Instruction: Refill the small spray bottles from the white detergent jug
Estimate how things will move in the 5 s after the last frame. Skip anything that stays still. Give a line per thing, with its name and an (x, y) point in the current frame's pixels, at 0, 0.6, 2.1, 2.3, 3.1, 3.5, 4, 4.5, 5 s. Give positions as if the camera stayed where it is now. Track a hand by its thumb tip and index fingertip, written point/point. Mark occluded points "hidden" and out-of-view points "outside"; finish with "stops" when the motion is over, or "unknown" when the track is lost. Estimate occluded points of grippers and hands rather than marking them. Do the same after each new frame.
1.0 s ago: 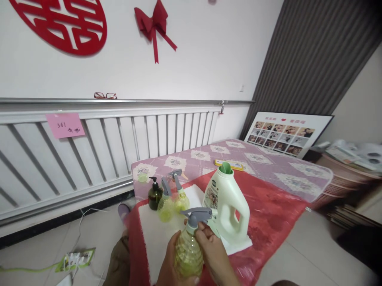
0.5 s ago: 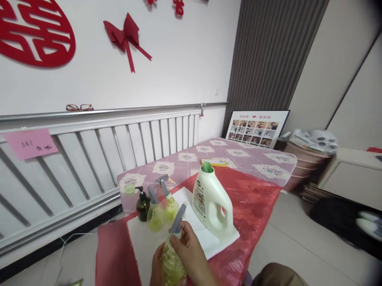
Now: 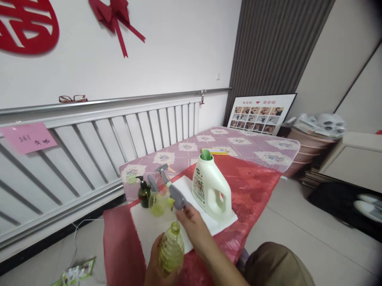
ribbed yellow-green spray bottle: (171, 250) (120, 254) (187, 152) (187, 152) (187, 151) (188, 150) stops
grey trigger spray head: (177, 196) (167, 221) hidden hidden hidden hidden hidden hidden hidden
left hand: (180, 261)/(165, 232) (128, 257)/(108, 245) (188, 160)/(185, 143) unknown
right hand: (176, 209)/(174, 206) (175, 223)/(168, 217) (220, 207)/(219, 200) stops

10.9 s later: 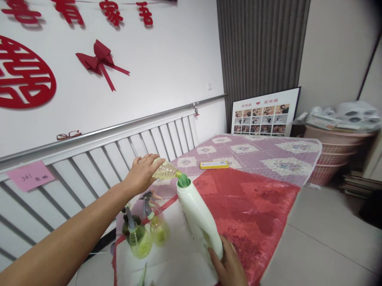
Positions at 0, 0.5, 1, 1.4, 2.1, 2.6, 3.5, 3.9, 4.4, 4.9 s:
ribbed yellow-green spray bottle: (164, 170) (164, 170) (164, 170) (165, 169) (166, 168) (170, 165) (96, 235) outside outside outside
white detergent jug: (199, 222) (199, 223) (199, 223) (200, 222) (200, 222) (199, 222) (199, 217) (190, 217) stops
left hand: (151, 175)/(164, 161) (151, 175)/(165, 160) (151, 174)/(165, 160) (151, 174)/(165, 160) (150, 170)/(167, 160) (159, 162)/(176, 160) (102, 245)/(87, 223) outside outside outside
right hand: (210, 245)/(212, 236) (210, 246)/(212, 236) (210, 245)/(212, 236) (210, 246)/(212, 236) (210, 246)/(213, 236) (210, 246)/(213, 236) (208, 244)/(214, 234) (190, 263)/(194, 248) (153, 285)/outside (154, 282)/outside

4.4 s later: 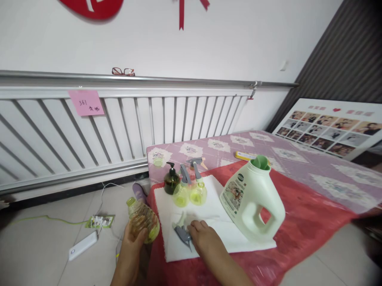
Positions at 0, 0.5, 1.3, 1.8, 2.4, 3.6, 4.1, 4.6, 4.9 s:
ribbed yellow-green spray bottle: (143, 221) (154, 223) (192, 224) (191, 224) (190, 224) (189, 225) (194, 229) (219, 223) (224, 226)
grey trigger spray head: (183, 234) (184, 234) (263, 182) (208, 182) (199, 204) (197, 209) (197, 210) (232, 208) (238, 210)
left hand: (147, 224)/(139, 215) (159, 229)/(150, 215) (193, 237)/(184, 212) (190, 236)/(183, 212) stops
right hand: (197, 234)/(188, 232) (197, 232)/(189, 232) (248, 192)/(252, 183) (205, 194)/(204, 188) (197, 213)/(195, 207) (196, 220)/(192, 208) (191, 239)/(195, 210) (214, 228)/(221, 211) (220, 230)/(227, 216)

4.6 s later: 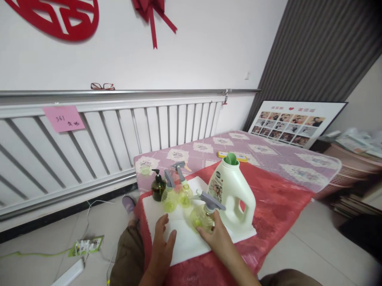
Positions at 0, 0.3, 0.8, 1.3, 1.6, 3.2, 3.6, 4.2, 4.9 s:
ribbed yellow-green spray bottle: (202, 218) (205, 220) (199, 214) (184, 210) (183, 213) stops
grey trigger spray head: (211, 202) (215, 203) (207, 199) (187, 196) (183, 198) stops
left hand: (171, 229)/(166, 215) (159, 228)/(160, 220) (161, 248)/(163, 235) (161, 262)/(161, 240) (160, 231)/(160, 222) unknown
right hand: (199, 225)/(204, 207) (203, 225)/(209, 211) (196, 219)/(203, 202) (184, 216)/(190, 196) (182, 221)/(187, 198) (202, 266)/(197, 252) (198, 273)/(190, 256) (210, 250)/(206, 226) (214, 198)/(214, 177)

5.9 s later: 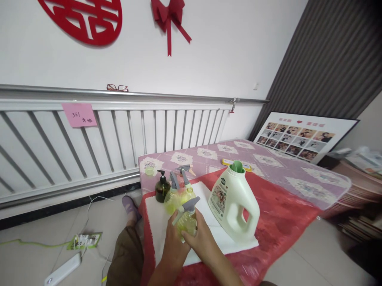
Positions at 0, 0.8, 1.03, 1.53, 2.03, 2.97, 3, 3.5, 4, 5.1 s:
ribbed yellow-green spray bottle: (187, 225) (169, 242) (139, 250) (125, 252) (145, 252) (191, 236) (191, 236) (189, 235) stops
grey trigger spray head: (189, 206) (237, 185) (186, 197) (157, 222) stops
white detergent jug: (235, 204) (235, 204) (235, 204) (235, 204) (235, 204) (235, 204) (235, 204) (234, 205) (253, 225) (272, 247)
left hand: (188, 235)/(182, 214) (169, 256)/(160, 226) (145, 256)/(132, 234) (132, 255)/(115, 239) (150, 260)/(134, 236) (192, 251)/(180, 222) (192, 251)/(180, 222) (191, 249)/(178, 221) stops
right hand: (186, 231)/(190, 206) (223, 188)/(222, 186) (189, 204)/(187, 197) (168, 222)/(166, 218) (174, 230)/(169, 220) (260, 226)/(264, 221) (261, 223)/(265, 218) (241, 207)/(244, 206) (262, 217)/(261, 214) (250, 223)/(259, 229)

